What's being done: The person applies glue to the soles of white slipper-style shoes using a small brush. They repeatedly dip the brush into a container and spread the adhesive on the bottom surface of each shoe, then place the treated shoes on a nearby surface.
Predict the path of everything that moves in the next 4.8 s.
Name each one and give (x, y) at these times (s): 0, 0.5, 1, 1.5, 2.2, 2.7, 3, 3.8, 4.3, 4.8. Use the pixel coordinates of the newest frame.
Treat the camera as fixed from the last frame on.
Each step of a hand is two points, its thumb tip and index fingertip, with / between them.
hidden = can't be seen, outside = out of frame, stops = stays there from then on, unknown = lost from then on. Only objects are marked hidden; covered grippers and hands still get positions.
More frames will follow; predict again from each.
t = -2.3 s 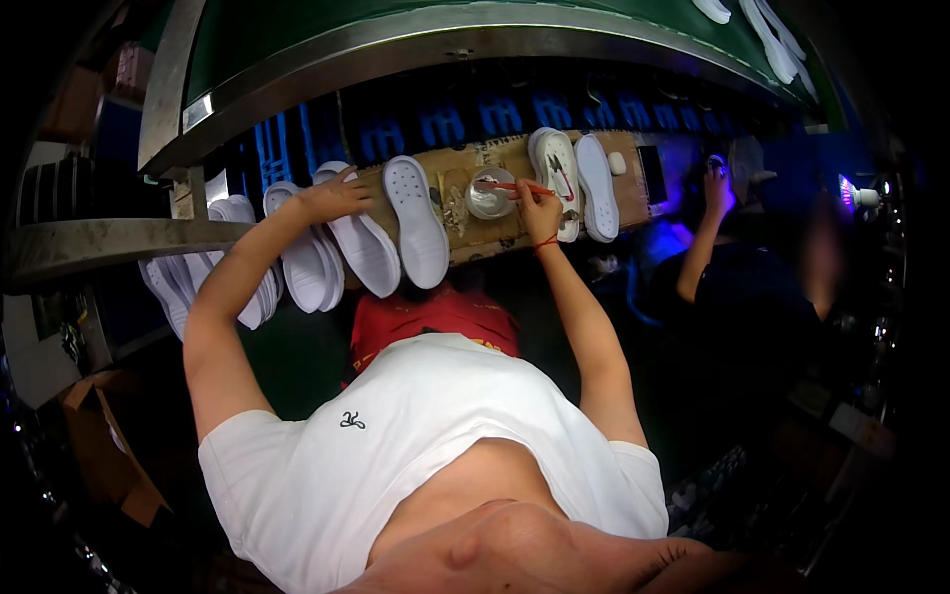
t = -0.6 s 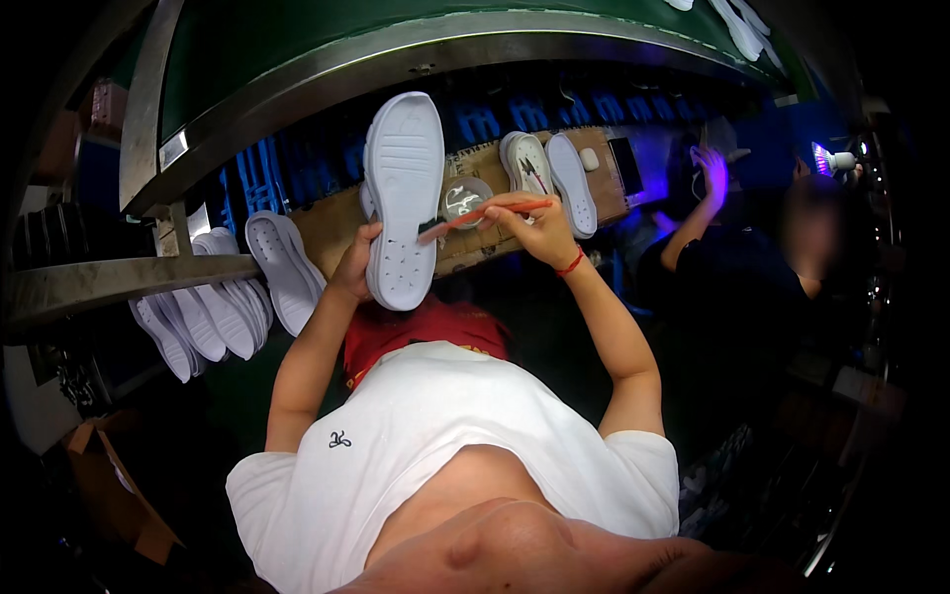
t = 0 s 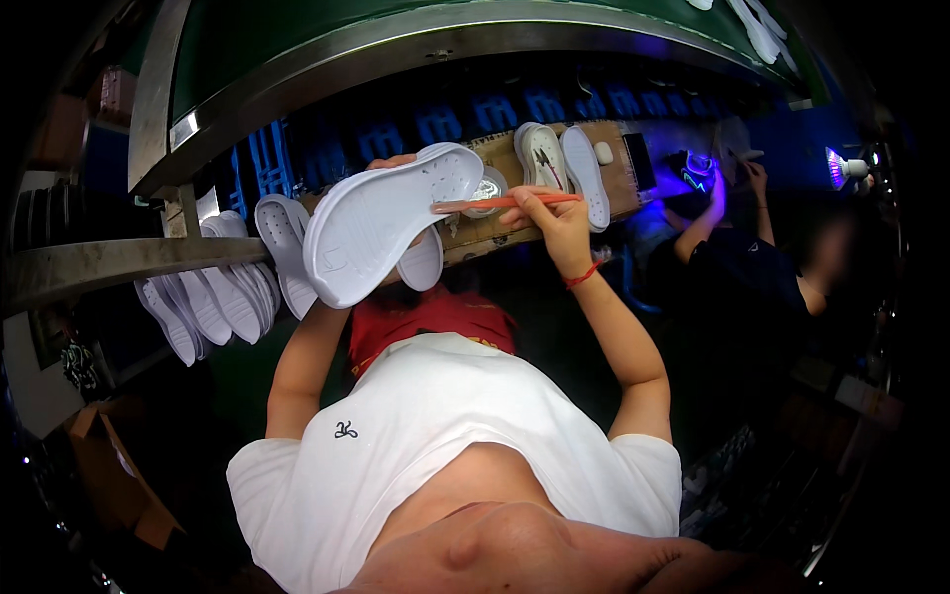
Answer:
orange glue brush: (502, 202) (496, 152) (485, 235) (637, 247) (515, 192) (503, 185) (507, 188) (522, 133) (492, 185) (437, 216)
white shoe sole: (389, 220) (394, 205) (451, 198) hidden hidden hidden hidden hidden hidden hidden
white shoe sole: (285, 254) (285, 254) (285, 254) (285, 254) (292, 263) (349, 245) (384, 226) (414, 211) (394, 186) (390, 200)
left hand: (418, 229)/(401, 165) (433, 236)/(419, 187) (471, 222)/(484, 162) (630, 64)/(635, 44) (304, 240)/(309, 236) (322, 244)/(324, 220) (361, 261)/(384, 233) (381, 224)/(434, 220) (400, 234)/(415, 200) (432, 233)/(421, 173)
right hand: (523, 193)/(509, 192) (512, 150)/(505, 144) (515, 224)/(498, 223) (661, 257)/(648, 245) (524, 188)/(522, 187) (514, 178)/(515, 182) (528, 182)/(519, 183) (531, 133)/(528, 127) (506, 189)/(498, 182) (455, 212)/(443, 207)

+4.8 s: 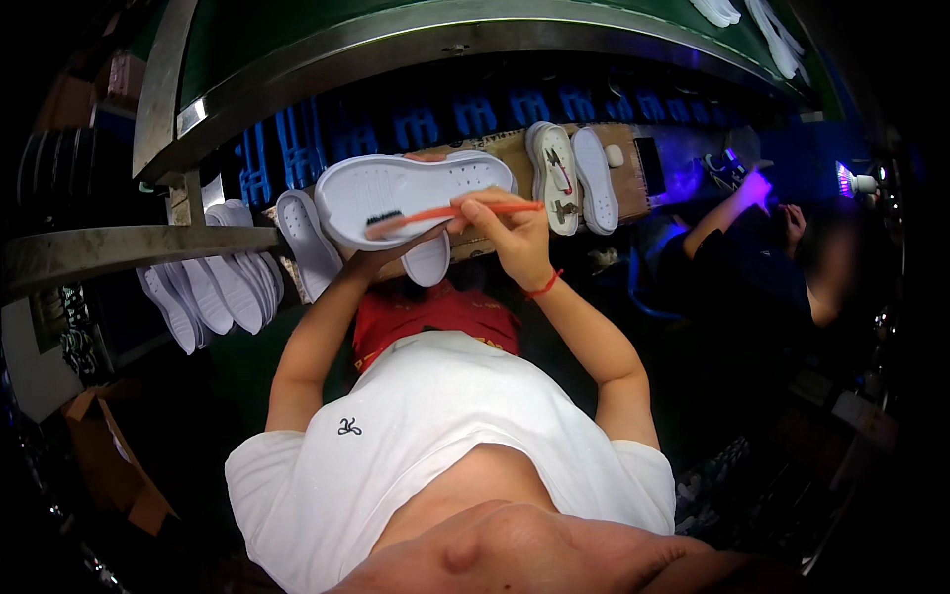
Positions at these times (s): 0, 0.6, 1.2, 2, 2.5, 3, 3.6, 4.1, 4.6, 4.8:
orange glue brush: (450, 212) (543, 203) (675, 251) (524, 191) (521, 187) (493, 147) (512, 159) (509, 171) (426, 195) (480, 141)
white shoe sole: (408, 196) (428, 202) hidden hidden hidden hidden hidden hidden hidden hidden
white shoe sole: (306, 244) (306, 244) (309, 251) (311, 256) (363, 217) (407, 233) (424, 201) (377, 192) (395, 197) (391, 196)
left hand: (443, 229)/(434, 168) (453, 227)/(441, 169) outside (315, 230)/(323, 226) (331, 256)/(346, 217) (369, 243)/(415, 251) (392, 214)/(436, 218) (402, 237)/(397, 186) (421, 223)/(419, 155) (438, 228)/(416, 163)
right hand: (469, 209)/(456, 204) (557, 197)/(547, 199) (694, 265)/(684, 251) (535, 187)/(528, 185) (527, 181)/(527, 184) (501, 143)/(494, 143) (523, 161)/(516, 157) (521, 171)/(514, 166) (440, 198)/(427, 193) (492, 142)/(482, 139)

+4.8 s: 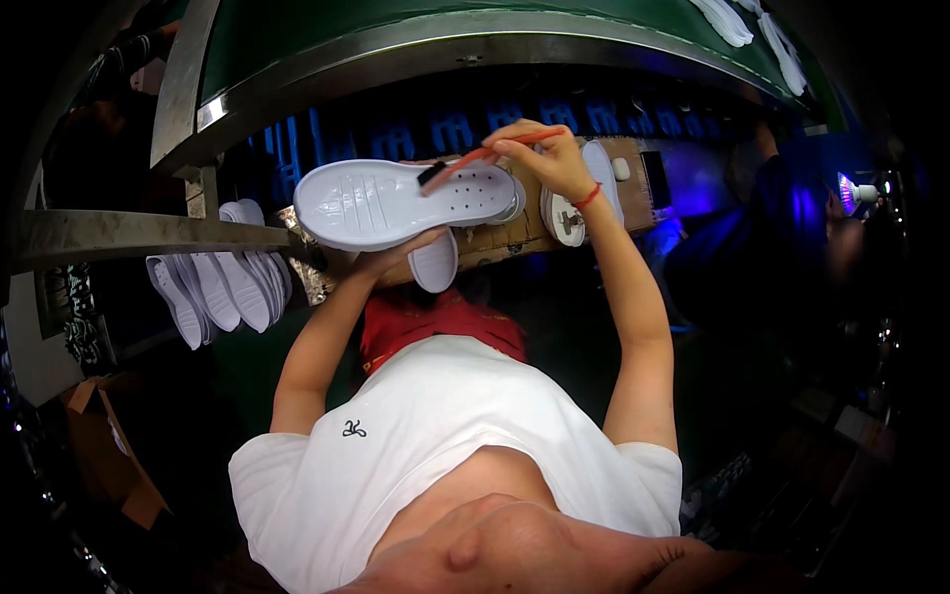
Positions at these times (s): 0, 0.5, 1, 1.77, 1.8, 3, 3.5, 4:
orange glue brush: (487, 150) (559, 220) (586, 244) (372, 266) (366, 264) hidden hidden hidden
white shoe sole: (401, 202) (478, 168) hidden hidden hidden hidden hidden hidden
stack of white shoe soles: (178, 298) (178, 298) (178, 298) (178, 298) (178, 298) (183, 295) (192, 376) (342, 250)
left hand: (445, 233)/(426, 170) (501, 213)/(510, 136) (543, 79)/(550, 50) (240, 345)/(228, 351) (236, 344)/(225, 351) (203, 336)/(207, 334) (229, 423)/(232, 412) (356, 315)/(353, 301)
right hand: (499, 151)/(489, 148) (595, 226)/(578, 219) (609, 241)/(599, 233) (363, 237)/(385, 259) (355, 238)/(378, 259) (375, 247)/(377, 247) (454, 210)/(457, 212) (436, 208)/(443, 210)

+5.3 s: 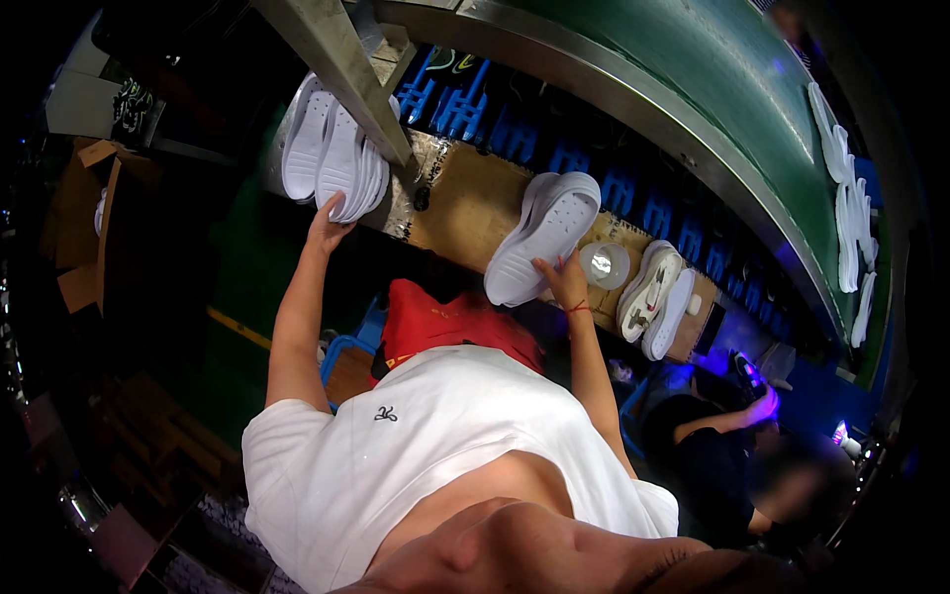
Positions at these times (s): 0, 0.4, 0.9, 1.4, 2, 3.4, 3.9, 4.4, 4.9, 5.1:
orange glue brush: hidden hidden hidden hidden hidden (628, 266) (628, 264) (576, 231) (668, 254) (622, 281)
stack of white shoe soles: (543, 238) (544, 237) (544, 238) (544, 238) (545, 238) (592, 262) stops
stack of white shoe soles: (349, 160) (345, 183) (438, 212) (483, 205) (496, 203) (597, 223) stops
white shoe sole: hidden hidden hidden hidden hidden (514, 205) (521, 256) (532, 268) (556, 243) (567, 213)
left hand: (336, 192)/(342, 192) (347, 236)/(343, 223) (412, 270)/(408, 248) (451, 264)/(432, 230) (440, 278)/(441, 248) (483, 243)/(487, 201) (487, 247)/(513, 278) (514, 243)/(543, 282) (519, 237)/(555, 262) (529, 223)/(560, 235)
right hand: (534, 262)/(566, 245) (533, 262)/(566, 245) (531, 262)/(564, 246) (530, 260)/(564, 240) (532, 259)/(570, 239) (626, 265)/(625, 263) (648, 264)/(637, 262) (584, 243)/(578, 229) (674, 265)/(672, 256) (632, 290)/(629, 281)

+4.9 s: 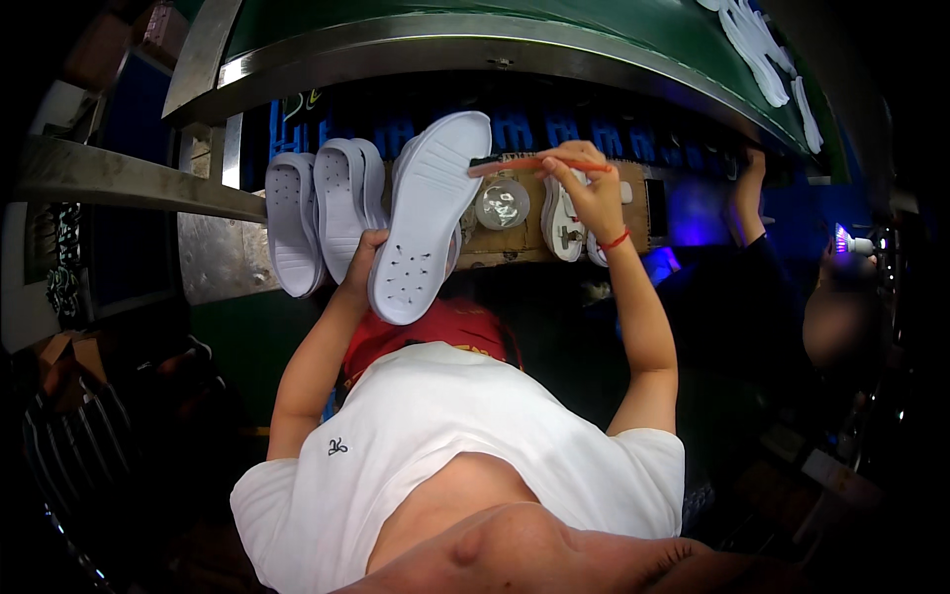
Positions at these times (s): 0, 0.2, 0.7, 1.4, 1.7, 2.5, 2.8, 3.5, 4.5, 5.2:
orange glue brush: (536, 162) (497, 215) (526, 188) (541, 170) (538, 215) (585, 262) (546, 214) (529, 214) (565, 146) (516, 210)
white shoe sole: (427, 215) (419, 183) (367, 200) (387, 204) (410, 215) hidden hidden hidden hidden hidden
white shoe sole: hidden hidden hidden hidden hidden (450, 209) (434, 212) (403, 221) (453, 220) (427, 175)
left hand: (387, 230)/(439, 232) (384, 214)/(428, 205) (409, 235)/(398, 186) (433, 239)/(420, 190) (457, 244)/(445, 179) (555, 114)/(596, 111) (415, 199)/(460, 202) (369, 248)/(402, 227) (407, 235)/(461, 229) (406, 204)/(432, 183)
right hand: (548, 169)/(542, 161) (513, 218)/(506, 211) (533, 188)/(526, 186) (548, 172)/(544, 167) (554, 210)/(543, 210) (603, 263)/(594, 257) (547, 210)/(543, 206) (544, 209)/(536, 212) (577, 151)/(573, 142) (525, 221)/(519, 216)

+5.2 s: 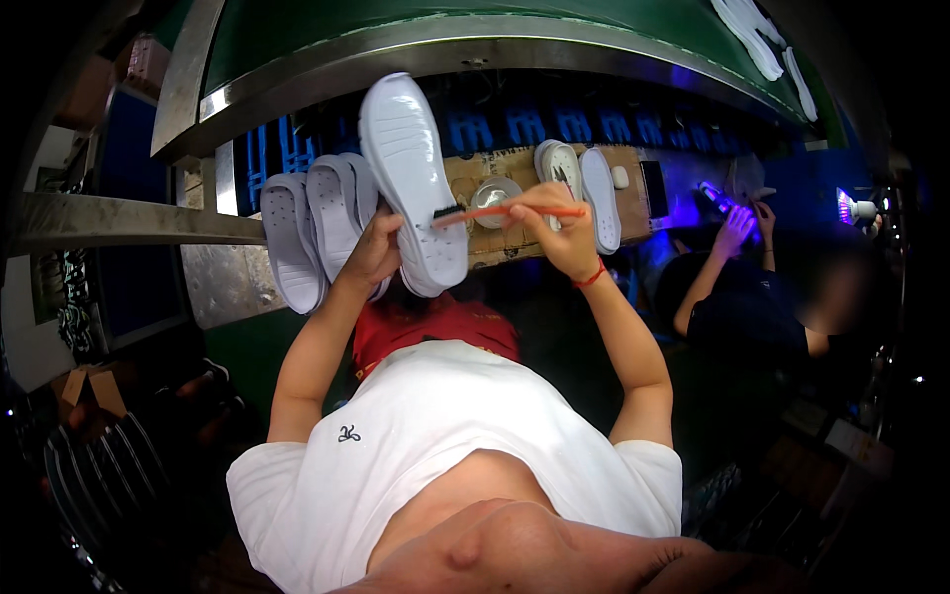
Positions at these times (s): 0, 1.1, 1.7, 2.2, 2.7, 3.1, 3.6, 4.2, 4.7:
orange glue brush: (505, 209) (554, 194) (540, 225) (575, 249) (526, 202) (522, 199) (506, 180) (527, 124) (504, 233)
white shoe sole: (413, 184) (405, 217) (473, 173) hidden hidden hidden hidden hidden hidden
white shoe sole: (335, 217) (335, 217) (335, 217) (335, 217) (342, 232) (379, 212) (417, 229) (435, 239) (422, 187)
left hand: (397, 214)/(421, 190) (445, 245)/(436, 196) (497, 208)/(521, 151) (522, 57)/(554, 35) (350, 214)/(357, 208) (344, 235)/(349, 198) (381, 247)/(418, 246) (392, 247)/(451, 250) (405, 223)/(427, 194)
right hand: (514, 220)/(509, 215) (567, 196)/(561, 191) (572, 237)/(553, 227) (600, 253)/(586, 246) (532, 199)/(528, 197) (525, 195)/(525, 196) (529, 168)/(517, 171) (535, 126)/(529, 120) (517, 232)/(511, 226)

